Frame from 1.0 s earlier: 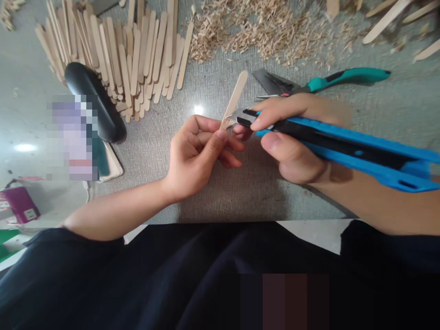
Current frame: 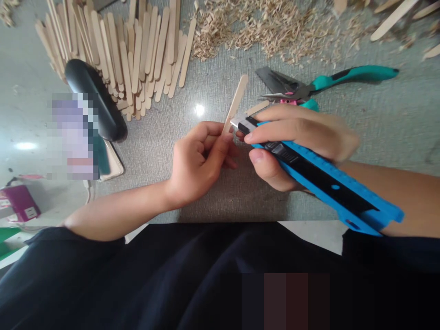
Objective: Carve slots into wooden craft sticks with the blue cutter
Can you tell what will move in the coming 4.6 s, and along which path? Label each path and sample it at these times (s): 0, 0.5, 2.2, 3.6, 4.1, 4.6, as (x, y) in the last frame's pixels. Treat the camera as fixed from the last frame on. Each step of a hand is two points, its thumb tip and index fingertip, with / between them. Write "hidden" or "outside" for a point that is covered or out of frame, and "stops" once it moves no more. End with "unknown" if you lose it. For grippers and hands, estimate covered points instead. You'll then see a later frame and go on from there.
blue utility knife: (313, 174) (319, 179) hidden (332, 160) (337, 158) (344, 155)
wooden craft stick: (233, 109) (233, 110) (236, 103) (235, 107) (243, 109) (240, 105)
left hand: (248, 130)/(232, 138) (248, 134)/(234, 155) (252, 131)/(237, 145) (256, 129)/(239, 144) (254, 135)/(236, 150) (252, 133)/(239, 139)

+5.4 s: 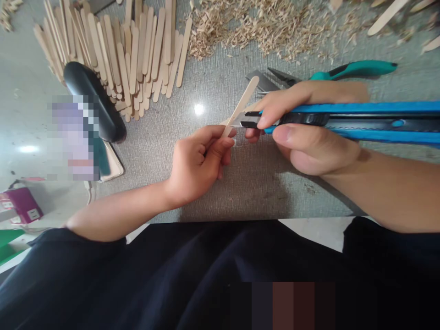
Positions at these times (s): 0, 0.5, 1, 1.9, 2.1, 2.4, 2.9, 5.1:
blue utility knife: hidden hidden (337, 149) (333, 172) (337, 156) (343, 146) (342, 151) (342, 94)
wooden craft stick: (239, 109) (235, 108) (232, 108) (235, 113) (231, 106) (234, 103) (234, 101) (260, 94)
left hand: (246, 132)/(237, 140) (248, 134)/(237, 140) (245, 128)/(236, 136) (237, 134)/(236, 143) (237, 127)/(235, 138) (237, 125)/(232, 133) (239, 125)/(235, 136) (222, 126)/(212, 117)

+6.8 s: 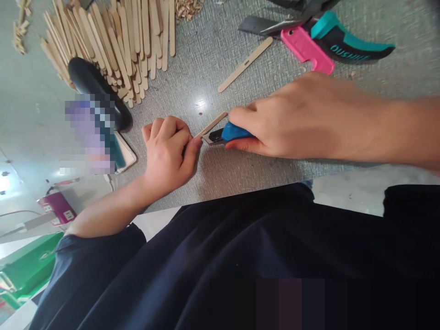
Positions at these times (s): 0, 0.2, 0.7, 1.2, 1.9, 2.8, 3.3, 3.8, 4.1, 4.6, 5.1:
blue utility knife: (232, 132) (232, 131) (232, 132) (231, 132) (225, 138) (218, 138) (214, 139) (211, 138) (215, 133) (233, 133) (237, 132)
wooden craft stick: (208, 128) (208, 128) (208, 127) (208, 128) (205, 132) (199, 128) (196, 128) (195, 124) (195, 123) (207, 130) (209, 135)
left hand: (197, 138)/(186, 150) (197, 138)/(186, 150) (197, 137)/(188, 150) (198, 138)/(189, 150) (199, 143)/(193, 154) (194, 142)/(192, 152) (191, 142)/(189, 156) (191, 143)/(189, 156) (192, 139)/(186, 152) (193, 139)/(189, 150) (191, 142)/(196, 142)
right hand: (224, 145)/(241, 120) (221, 146)/(239, 122) (222, 144)/(240, 123) (220, 149)/(229, 107) (221, 147)/(215, 110) (214, 145)/(201, 102) (210, 144)/(199, 101) (207, 147)/(221, 126) (208, 142)/(223, 121) (220, 143)/(243, 128) (222, 141)/(244, 129)

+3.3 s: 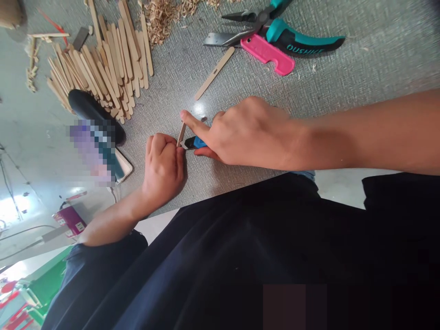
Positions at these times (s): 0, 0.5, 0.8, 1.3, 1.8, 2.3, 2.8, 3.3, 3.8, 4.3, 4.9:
blue utility knife: (199, 143) (197, 143) (199, 137) (216, 135) (220, 133) (216, 138) (216, 137) (214, 138) (201, 147) (196, 146) (195, 141)
wooden craft stick: (181, 135) (179, 132) (179, 131) (191, 136) (194, 140) (193, 143) (192, 143) (193, 142) (185, 142) (182, 141) (181, 138)
left hand: (178, 148)/(179, 161) (179, 149)/(179, 161) (177, 145)/(176, 158) (178, 145)/(178, 155) (179, 148)/(184, 148) (182, 148)/(184, 152) (181, 149)/(184, 152) (181, 149)/(182, 153) (173, 153)/(176, 157) stops
right hand: (195, 148)/(181, 111) (193, 151)/(206, 130) (191, 146)/(207, 125) (203, 146)/(227, 129) (206, 144)/(228, 130) (206, 147)/(224, 133) (203, 151)/(224, 135) (202, 151)/(222, 131) (197, 153)/(190, 123) (194, 151)/(188, 123) (193, 147)/(186, 116)

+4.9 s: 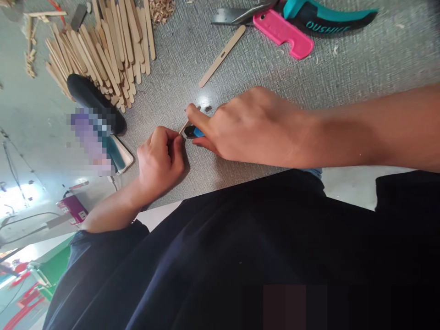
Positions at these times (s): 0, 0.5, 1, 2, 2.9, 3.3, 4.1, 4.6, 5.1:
blue utility knife: (198, 132) (204, 131) (224, 124) (220, 135) (226, 125) (224, 128) (213, 124) (221, 124) (216, 128)
wooden craft stick: (184, 128) (187, 130) (207, 128) (194, 135) (191, 135) (194, 131) (191, 120) (194, 129) (196, 129)
left hand: (176, 140)/(176, 145) (178, 139)/(178, 145) (190, 156)/(181, 161) (189, 162)/(190, 174) (186, 149)/(187, 151) (183, 143)/(184, 149) (183, 140)/(187, 144) stops
right hand: (195, 138)/(190, 105) (200, 143)/(188, 109) (202, 154)/(198, 99) (206, 154)/(188, 98) (203, 143)/(196, 93) (204, 140)/(216, 107) (204, 132)/(206, 114) (208, 134)/(217, 120) (205, 141)/(205, 118)

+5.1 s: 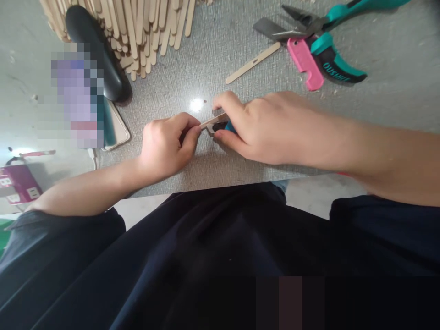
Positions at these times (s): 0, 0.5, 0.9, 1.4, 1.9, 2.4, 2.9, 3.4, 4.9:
blue utility knife: (228, 126) (225, 127) (219, 128) (215, 129) (213, 128) (212, 125) (212, 123) (227, 123) (242, 131)
wooden craft stick: (209, 122) (208, 124) (208, 124) (206, 124) (204, 124) (205, 124) (206, 121) (211, 118) (209, 135)
left hand: (197, 129)/(196, 135) (196, 129)/(195, 135) (198, 130)/(194, 137) (196, 133)/(192, 137) (194, 131)/(190, 135) (197, 131)/(192, 136) (197, 127)/(193, 134) (203, 127)/(192, 137) (228, 175)/(204, 172)
right hand: (215, 136)/(217, 114) (213, 136)/(219, 114) (215, 134)/(218, 113) (212, 133)/(217, 115) (217, 129)/(213, 116) (217, 128)/(214, 112) (217, 128)/(212, 105) (207, 130)/(216, 84) (219, 148)/(216, 88)

